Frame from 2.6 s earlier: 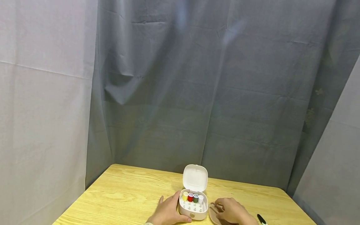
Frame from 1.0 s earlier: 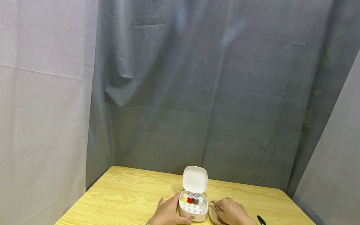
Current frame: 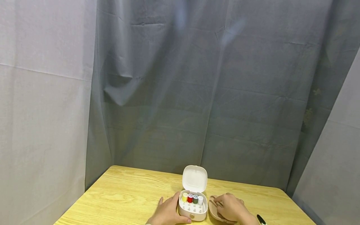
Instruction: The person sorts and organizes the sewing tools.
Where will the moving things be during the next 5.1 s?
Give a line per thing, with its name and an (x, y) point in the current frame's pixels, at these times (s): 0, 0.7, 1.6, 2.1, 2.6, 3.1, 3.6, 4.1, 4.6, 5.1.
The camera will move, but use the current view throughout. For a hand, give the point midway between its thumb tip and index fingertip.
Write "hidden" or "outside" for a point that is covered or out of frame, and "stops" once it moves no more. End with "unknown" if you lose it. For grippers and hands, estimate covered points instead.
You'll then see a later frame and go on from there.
brown divided tray insert: (220, 211) (219, 209) (203, 202) (194, 201) (191, 202) stops
right hand: (221, 202) (220, 200) (206, 196) (198, 195) (194, 194) (192, 194) stops

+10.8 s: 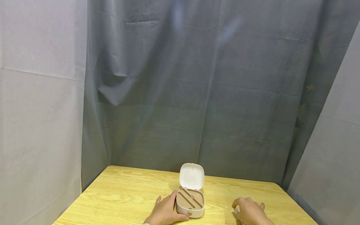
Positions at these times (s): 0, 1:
small white sewing tool: (237, 212) (229, 198)
right hand: (237, 208) (230, 195)

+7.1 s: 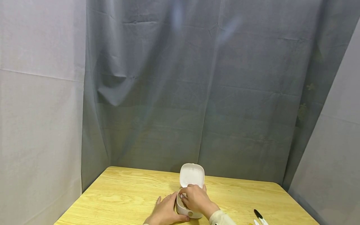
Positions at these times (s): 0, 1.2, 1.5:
right hand: (186, 194) (200, 195) unknown

